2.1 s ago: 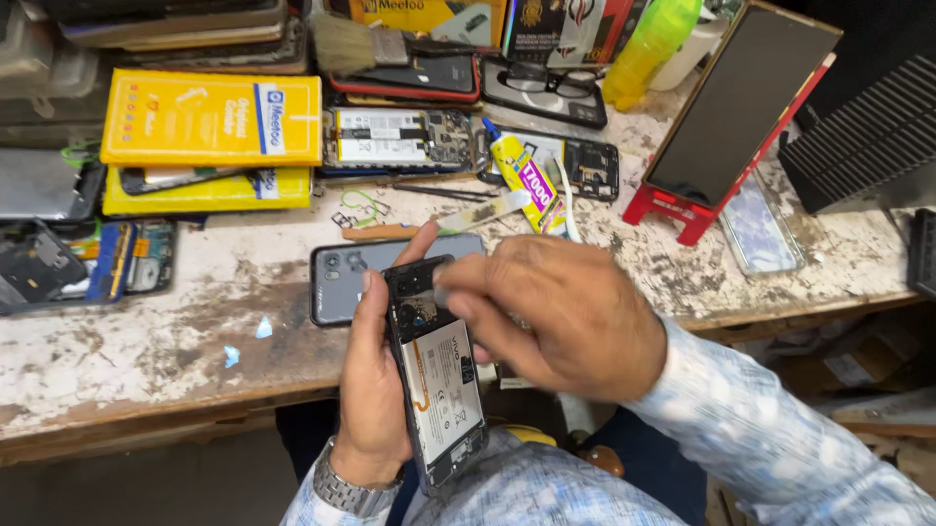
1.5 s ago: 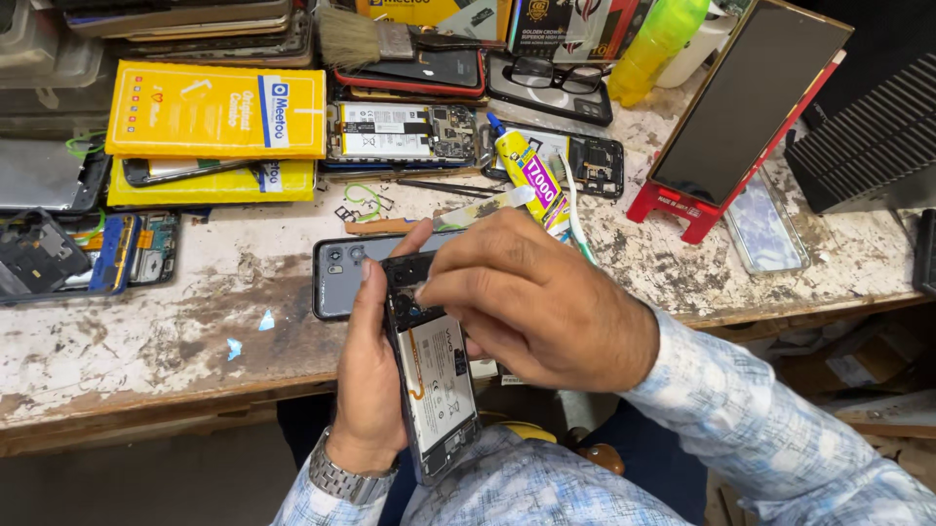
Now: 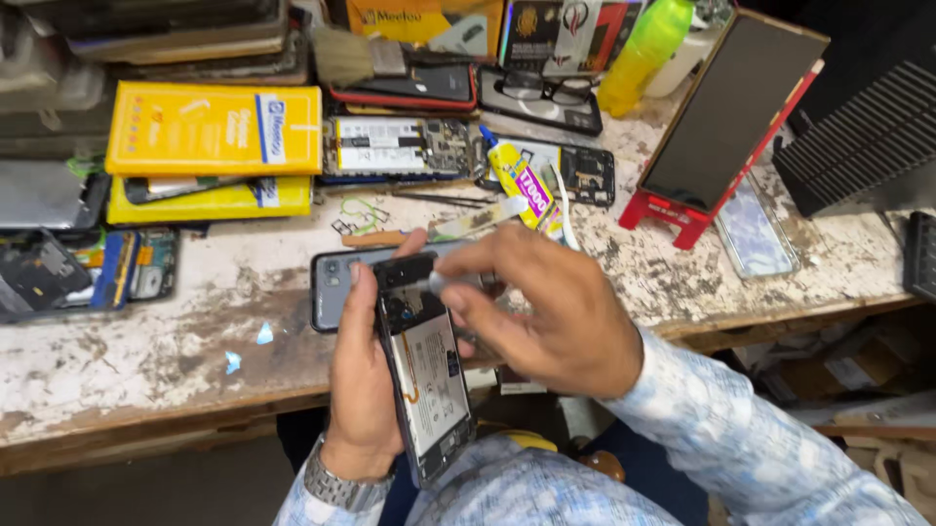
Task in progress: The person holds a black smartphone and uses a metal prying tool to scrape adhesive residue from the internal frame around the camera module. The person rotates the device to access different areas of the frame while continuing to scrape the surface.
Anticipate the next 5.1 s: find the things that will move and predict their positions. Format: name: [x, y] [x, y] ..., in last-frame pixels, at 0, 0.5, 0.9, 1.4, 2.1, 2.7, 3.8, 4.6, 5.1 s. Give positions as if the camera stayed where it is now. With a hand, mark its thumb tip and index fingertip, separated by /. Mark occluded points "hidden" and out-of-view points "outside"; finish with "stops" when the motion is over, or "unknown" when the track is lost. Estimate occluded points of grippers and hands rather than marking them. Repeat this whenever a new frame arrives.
black smartphone with exposed battery: [424, 367] [427, 381] [421, 368] [404, 334] [413, 359] [421, 354] [411, 321] [406, 382] [409, 380]
gray metal screwdriver-like tool: [453, 281] [476, 269] [509, 267] [463, 357] [459, 287] [464, 283] [475, 316] [453, 289] [457, 294]
left hand: [354, 269]/[426, 232] [352, 286]/[440, 265] [337, 279]/[431, 255] [310, 298]/[412, 244] [346, 304]/[408, 241] [360, 297]/[414, 240] [358, 225]/[420, 192] [346, 321]/[400, 255] [345, 319]/[401, 254]
right hand: [452, 296]/[448, 263] [484, 282]/[474, 261] [530, 282]/[528, 267] [478, 369]/[477, 344] [469, 306]/[470, 275] [469, 296]/[472, 264] [483, 315]/[474, 298] [477, 300]/[455, 249] [464, 319]/[457, 271]

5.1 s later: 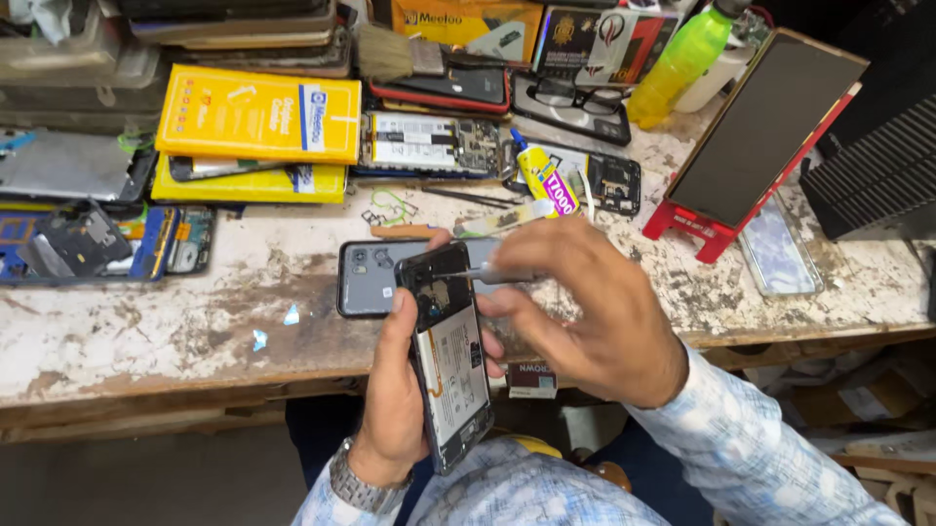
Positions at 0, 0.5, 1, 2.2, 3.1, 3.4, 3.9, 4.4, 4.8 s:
gray metal screwdriver-like tool: [500, 273] [521, 252] [524, 270] [499, 274] [511, 258] [510, 246] [507, 251] [529, 255] [533, 266]
left hand: [391, 292]/[441, 237] [368, 289]/[466, 284] [385, 287]/[476, 270] [399, 296]/[457, 252] [392, 282]/[460, 241] [386, 282]/[457, 243] [385, 278]/[456, 240] [366, 285]/[462, 270] [386, 283]/[472, 262]
right hand: [504, 298]/[503, 252] [539, 278]/[528, 259] [538, 293]/[534, 270] [515, 298]/[503, 265] [518, 260]/[521, 222] [506, 258]/[509, 197] [507, 260]/[506, 229] [544, 271]/[535, 246] [545, 284]/[540, 259]

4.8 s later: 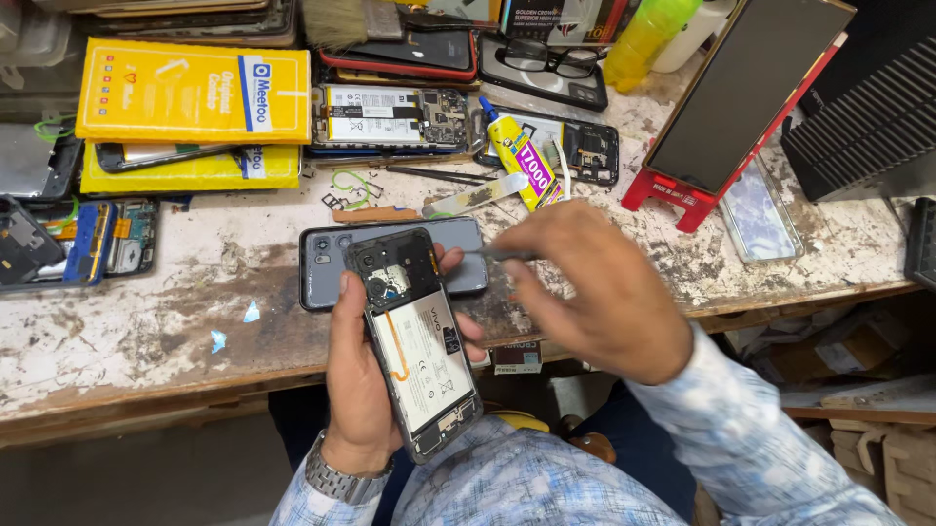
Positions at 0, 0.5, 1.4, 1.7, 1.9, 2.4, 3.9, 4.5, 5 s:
black smartphone with exposed battery: [412, 342] [412, 347] [434, 282] [437, 363] [424, 335] [415, 320] [432, 329] [428, 333] [425, 334]
gray metal screwdriver-like tool: [502, 251] hidden hidden hidden hidden [582, 233] [506, 239] stops
left hand: [344, 276]/[439, 248] [337, 278]/[435, 245] [367, 227]/[464, 211] [358, 313]/[441, 276] [347, 265]/[443, 233] [344, 258]/[443, 227] [365, 261]/[435, 210] [359, 261]/[430, 209] [354, 261]/[426, 209]
right hand: [515, 270]/[508, 244] [703, 139]/[712, 115] [713, 138]/[715, 116] [744, 122]/[746, 98] [783, 96]/[784, 73] [584, 242]/[553, 244] [507, 248]/[511, 222] [512, 234]/[507, 196] [505, 239]/[512, 196]

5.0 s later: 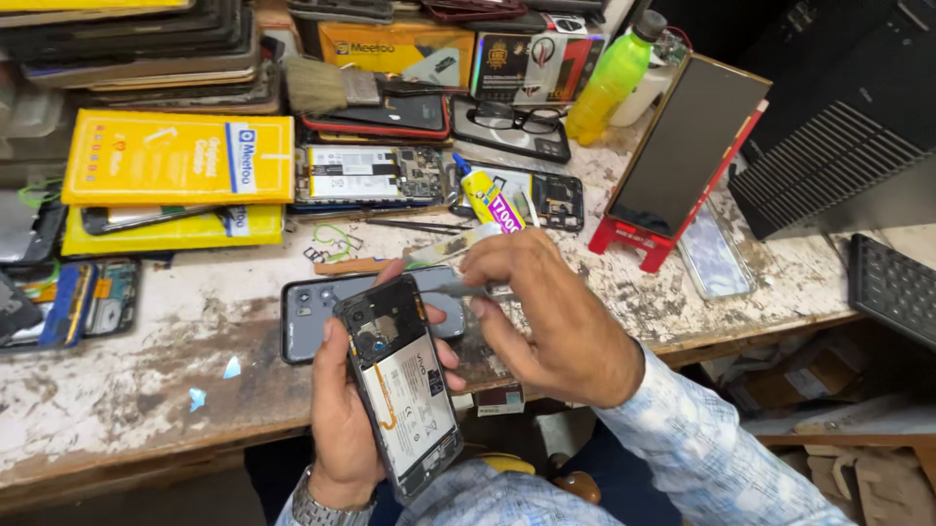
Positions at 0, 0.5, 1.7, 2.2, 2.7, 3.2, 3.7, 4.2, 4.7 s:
left hand: [327, 318]/[398, 263] [313, 322]/[390, 275] [325, 327]/[409, 292] [319, 330]/[404, 291] [316, 327]/[404, 293] [333, 323]/[427, 296] [331, 325]/[412, 283] stops
right hand: [470, 293]/[474, 254] [478, 301]/[477, 277] [462, 307]/[455, 282] [461, 301]/[467, 256] [475, 312]/[469, 294] [477, 323]/[465, 300] [472, 312]/[467, 288] [468, 312]/[472, 275] [466, 297]/[465, 268]

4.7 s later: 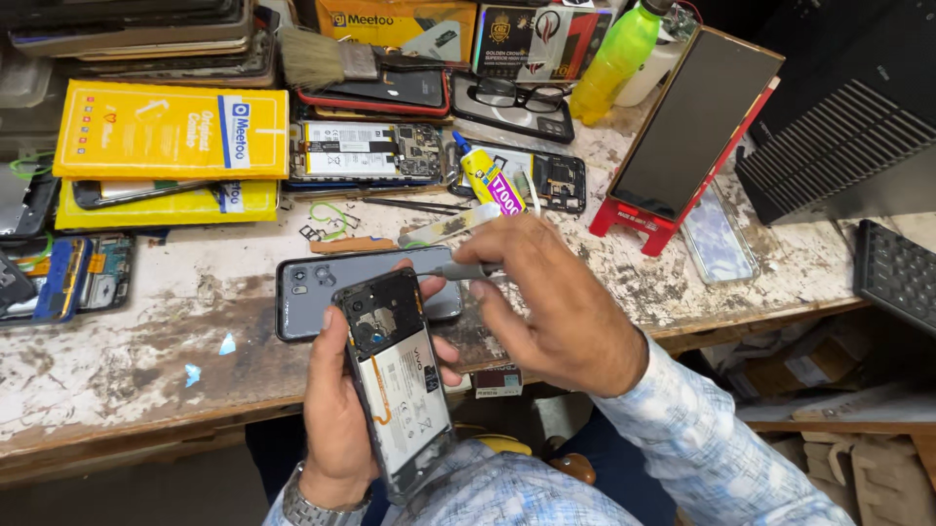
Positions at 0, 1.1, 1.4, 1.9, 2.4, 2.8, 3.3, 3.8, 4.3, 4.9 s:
black smartphone with exposed battery: [393, 381] [387, 382] [388, 384] [370, 358] [382, 359] [384, 360] [381, 356] [369, 354] stops
gray metal screwdriver-like tool: [467, 270] [474, 270] [475, 275] [478, 295] [464, 303] [459, 301] [455, 287] [449, 280] [444, 283] [447, 274]
left hand: [326, 309]/[406, 264] [311, 310]/[402, 271] [313, 313]/[406, 277] [267, 315]/[391, 279] [303, 312]/[412, 273] [313, 313]/[412, 273] [306, 304]/[405, 265] [291, 305]/[394, 261] [283, 305]/[388, 259] [285, 296]/[386, 256]
right hand: [467, 280]/[467, 250] [478, 284]/[478, 260] [470, 288]/[475, 261] [478, 309]/[488, 286] [468, 317]/[468, 299] [455, 318]/[463, 290] [465, 304]/[458, 259] [456, 286]/[449, 246] [451, 291]/[451, 253] [471, 299]/[450, 284]

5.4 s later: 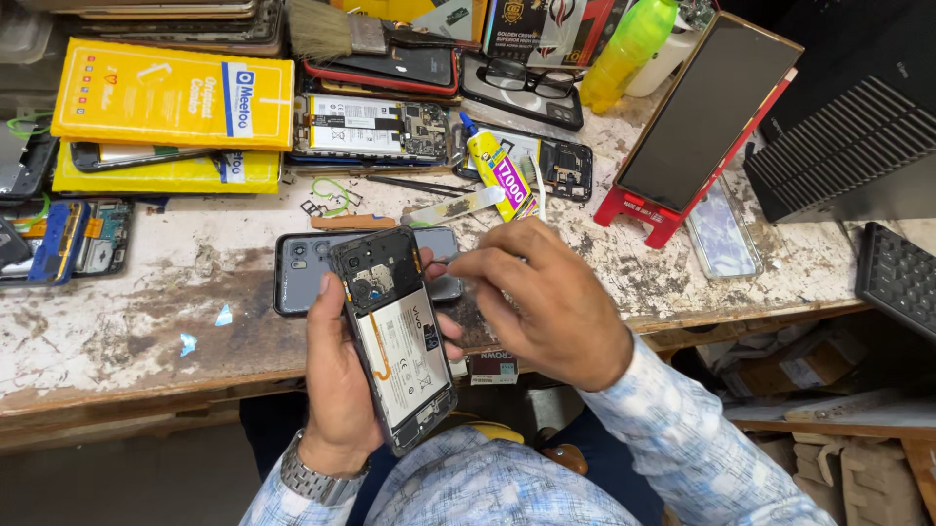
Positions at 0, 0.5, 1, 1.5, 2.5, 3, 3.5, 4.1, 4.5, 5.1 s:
gray metal screwdriver-like tool: [458, 269] [447, 294] [438, 296] [445, 284] [450, 277] [453, 277] [453, 266] [407, 310] [412, 312] [420, 299]
left hand: [322, 275]/[427, 254] [316, 274]/[420, 248] [318, 277]/[413, 246] [321, 271]/[418, 244] [316, 267]/[415, 239] [305, 263]/[409, 236] [320, 274]/[422, 253] [321, 272]/[412, 244] [327, 279]/[414, 252] [329, 271]/[419, 255]
right hand: [478, 285]/[459, 266] [460, 310]/[451, 286] [449, 319]/[439, 283] [453, 298]/[447, 250] [446, 289]/[451, 234] [470, 291]/[461, 271] [469, 284]/[457, 260] [422, 326]/[413, 300] [415, 329]/[416, 296] [416, 319]/[412, 254]

